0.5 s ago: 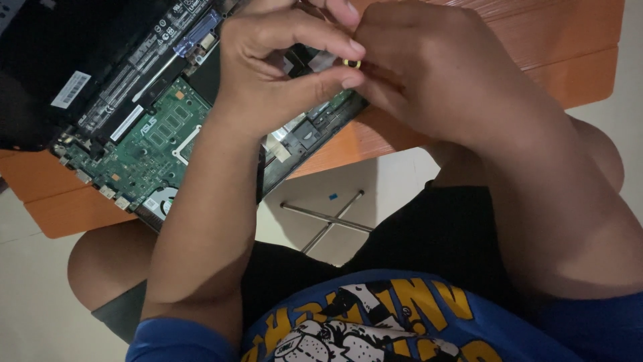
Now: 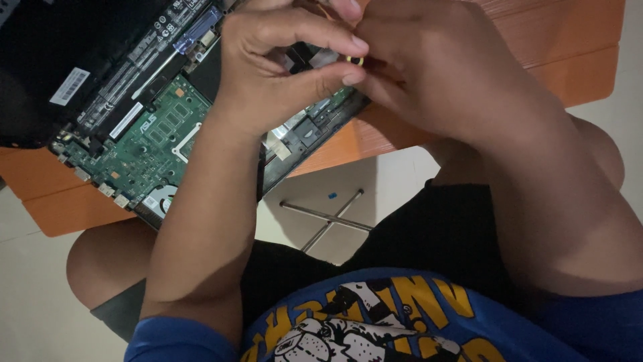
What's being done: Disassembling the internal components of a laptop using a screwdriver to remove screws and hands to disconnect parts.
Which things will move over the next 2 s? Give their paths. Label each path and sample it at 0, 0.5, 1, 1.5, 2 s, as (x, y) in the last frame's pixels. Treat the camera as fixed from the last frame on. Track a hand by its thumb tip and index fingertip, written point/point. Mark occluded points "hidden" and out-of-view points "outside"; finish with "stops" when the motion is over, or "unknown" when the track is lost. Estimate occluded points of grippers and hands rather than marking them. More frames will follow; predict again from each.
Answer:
right hand: (348, 66)/(355, 58) (347, 73)/(353, 55) (348, 67)/(358, 54) (345, 72)/(348, 44) (349, 70)/(378, 65)

